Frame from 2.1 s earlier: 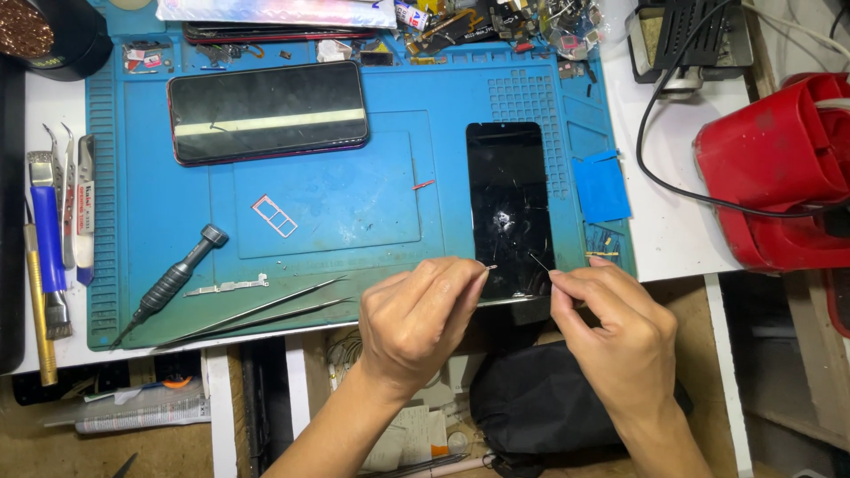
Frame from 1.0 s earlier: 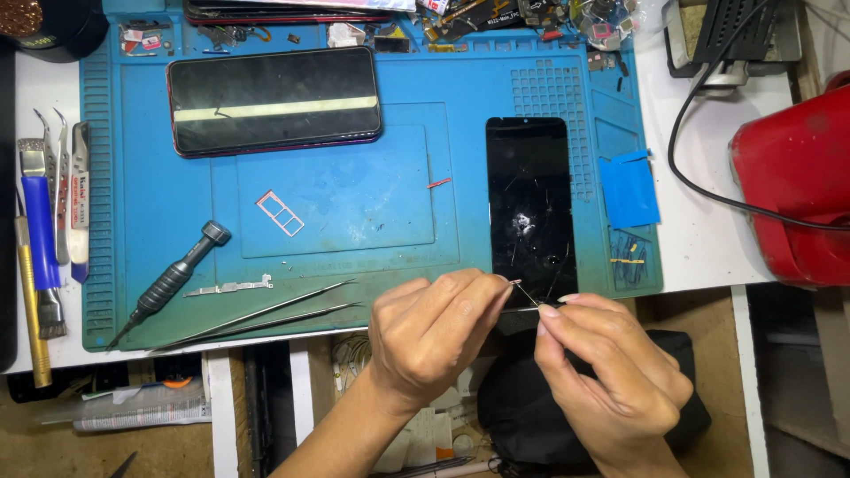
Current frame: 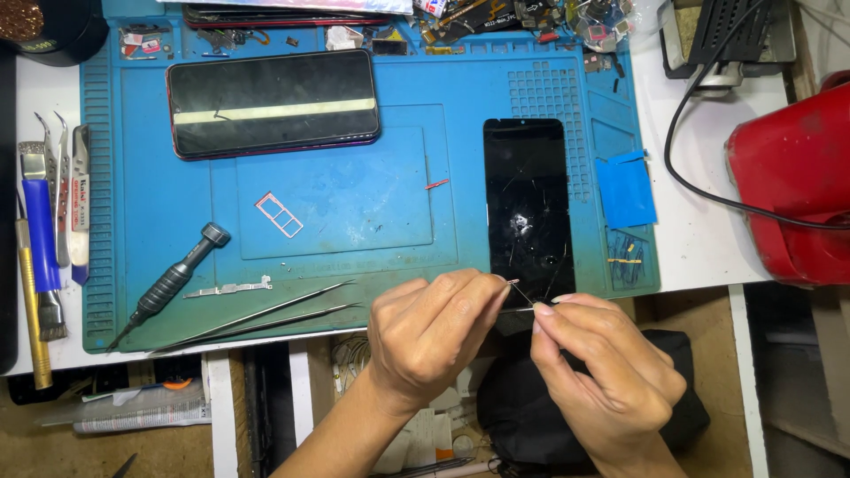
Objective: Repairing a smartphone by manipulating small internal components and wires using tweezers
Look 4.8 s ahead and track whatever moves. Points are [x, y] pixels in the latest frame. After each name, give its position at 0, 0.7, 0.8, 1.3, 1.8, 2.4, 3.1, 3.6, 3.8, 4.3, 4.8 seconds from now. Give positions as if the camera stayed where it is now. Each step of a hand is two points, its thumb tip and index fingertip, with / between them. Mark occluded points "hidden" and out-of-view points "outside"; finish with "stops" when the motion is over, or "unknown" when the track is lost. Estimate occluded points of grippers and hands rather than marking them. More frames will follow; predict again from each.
thin metal needle: [523, 296] [525, 295] [532, 296] [604, 280] [609, 273] [609, 271] [605, 270] [603, 261] [604, 261] [564, 268] [565, 270]
right hand: [540, 303]/[541, 312] [540, 302]/[541, 310] [551, 306]/[551, 317] [609, 286]/[616, 291] [615, 276]/[624, 277] [615, 276]/[624, 276] [613, 274]/[620, 276] [612, 272]/[617, 268] [612, 271]/[617, 267] [587, 284]/[584, 282] [584, 287]/[581, 287]

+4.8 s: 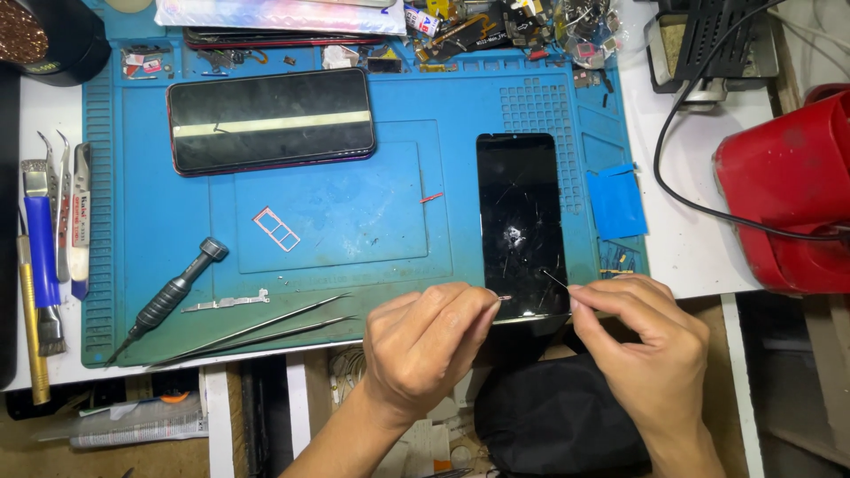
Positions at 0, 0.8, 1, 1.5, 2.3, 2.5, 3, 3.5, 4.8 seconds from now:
tiny red phone side button: [505, 297] [504, 299] [504, 299] [504, 298] [506, 298] [505, 299] [508, 298] [490, 381] hidden
thin metal needle: [556, 280] [522, 318] [520, 318] [520, 317] [520, 315] [519, 315] [570, 284] [601, 256] [608, 250]
left hand: [491, 299]/[488, 300] [496, 301]/[488, 304] [495, 302]/[487, 304] [494, 302]/[487, 304] [496, 301]/[489, 303] [496, 301]/[489, 303] [495, 300]/[493, 300] [474, 376]/[466, 378] outside/[42, 146]
right hand: [575, 296]/[572, 296] [535, 325]/[539, 339] [534, 326]/[536, 338] [532, 325]/[535, 336] [530, 327]/[538, 336] [530, 326]/[535, 337] [583, 295]/[588, 302] [610, 267]/[612, 267] [611, 272]/[617, 257]

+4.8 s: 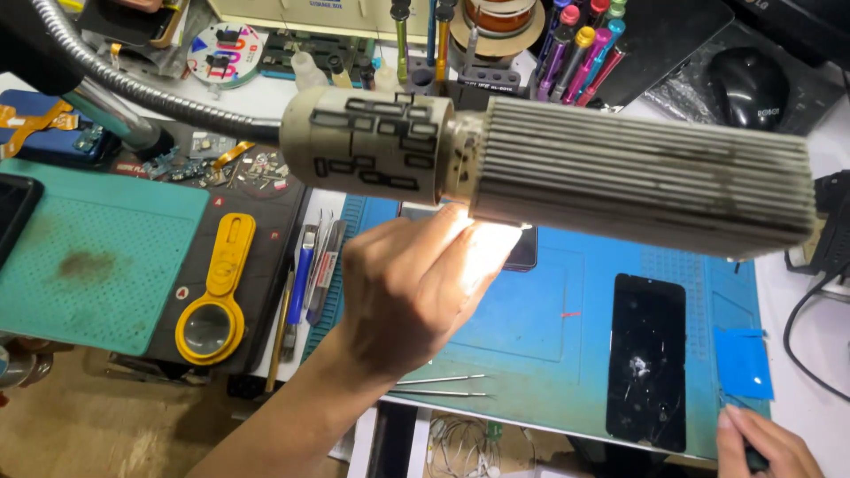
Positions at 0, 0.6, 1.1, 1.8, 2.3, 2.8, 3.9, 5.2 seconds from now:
tiny red phone side button: hidden hidden [557, 256] [562, 278] [570, 291] [544, 408] [531, 409] [531, 409]
thin metal needle: [722, 397] [722, 399] [721, 400] [721, 400] [724, 398] [725, 396] [728, 397] [741, 409]
left hand: [493, 220]/[458, 275] [496, 232]/[451, 290] [523, 255]/[543, 252] [550, 282]/[547, 269] [563, 290]/[549, 288] [535, 401]/[526, 415] outside outside
right hand: [724, 419]/[732, 406] [725, 422]/[732, 410] [724, 421]/[730, 411] [725, 420]/[729, 411] [730, 420]/[733, 409] [737, 409]/[743, 413] [740, 418]/[747, 419] [755, 421]/[760, 403]

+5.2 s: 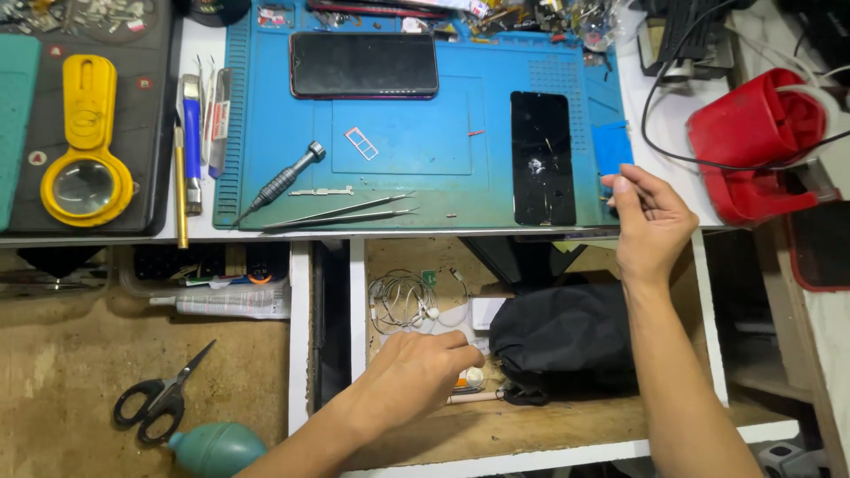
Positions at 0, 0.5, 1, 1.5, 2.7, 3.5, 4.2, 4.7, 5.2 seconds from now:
thin metal needle: [610, 174] [604, 178] [599, 182] [606, 194] [560, 200] [557, 199] [444, 224] stops
left hand: [440, 366]/[457, 369] [442, 373]/[475, 372] [457, 369]/[475, 373] [463, 387]/[487, 394] [453, 392]/[481, 392] [451, 393]/[476, 394] [477, 415]/[484, 409] [473, 396]/[477, 415] [476, 394]/[465, 418]
right hand: [619, 178]/[622, 165] [620, 182]/[622, 176] [611, 189]/[621, 186] [615, 211]/[613, 197] [567, 219]/[563, 216] [567, 217]/[562, 211] [446, 249]/[441, 248] [449, 245]/[446, 241] [450, 244]/[448, 241]

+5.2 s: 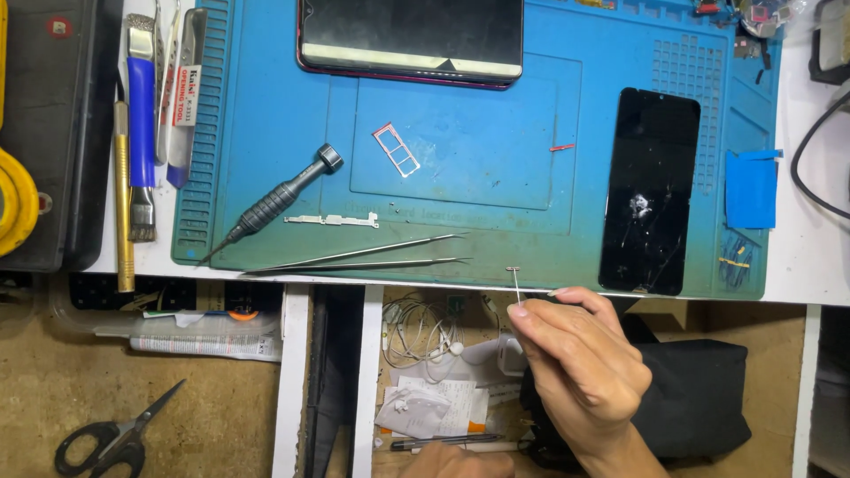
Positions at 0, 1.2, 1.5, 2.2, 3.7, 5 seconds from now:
thin metal needle: [517, 287] [525, 285] [599, 302] [695, 334] [678, 329] [815, 317]
left hand: [504, 464]/outside [514, 466]/outside [528, 431]/[537, 440] [513, 289]/[529, 276] outside outside
right hand: [513, 317]/[513, 318] [519, 319]/[524, 318] [583, 339]/[596, 343] [668, 365]/[689, 372] [641, 354]/[664, 369] [827, 319]/[833, 307]

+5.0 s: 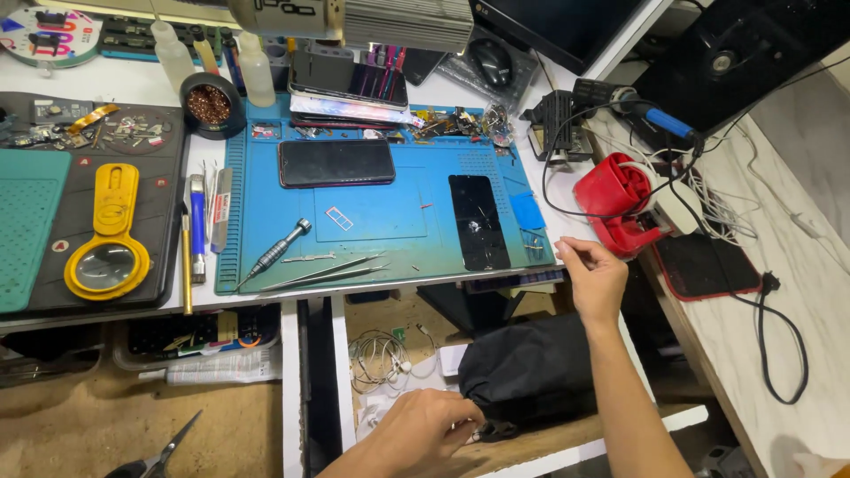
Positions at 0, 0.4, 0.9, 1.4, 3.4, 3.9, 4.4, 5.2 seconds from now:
thin metal needle: [551, 243] [541, 242] [530, 240] [528, 237] [534, 248] stops
right hand: [560, 245]/[561, 239] [550, 247]/[548, 243] [539, 242]/[537, 240] [536, 240]/[534, 238] [374, 371]/[416, 372] [390, 381]/[432, 378] [407, 344]/[434, 361] [407, 314]/[425, 331]

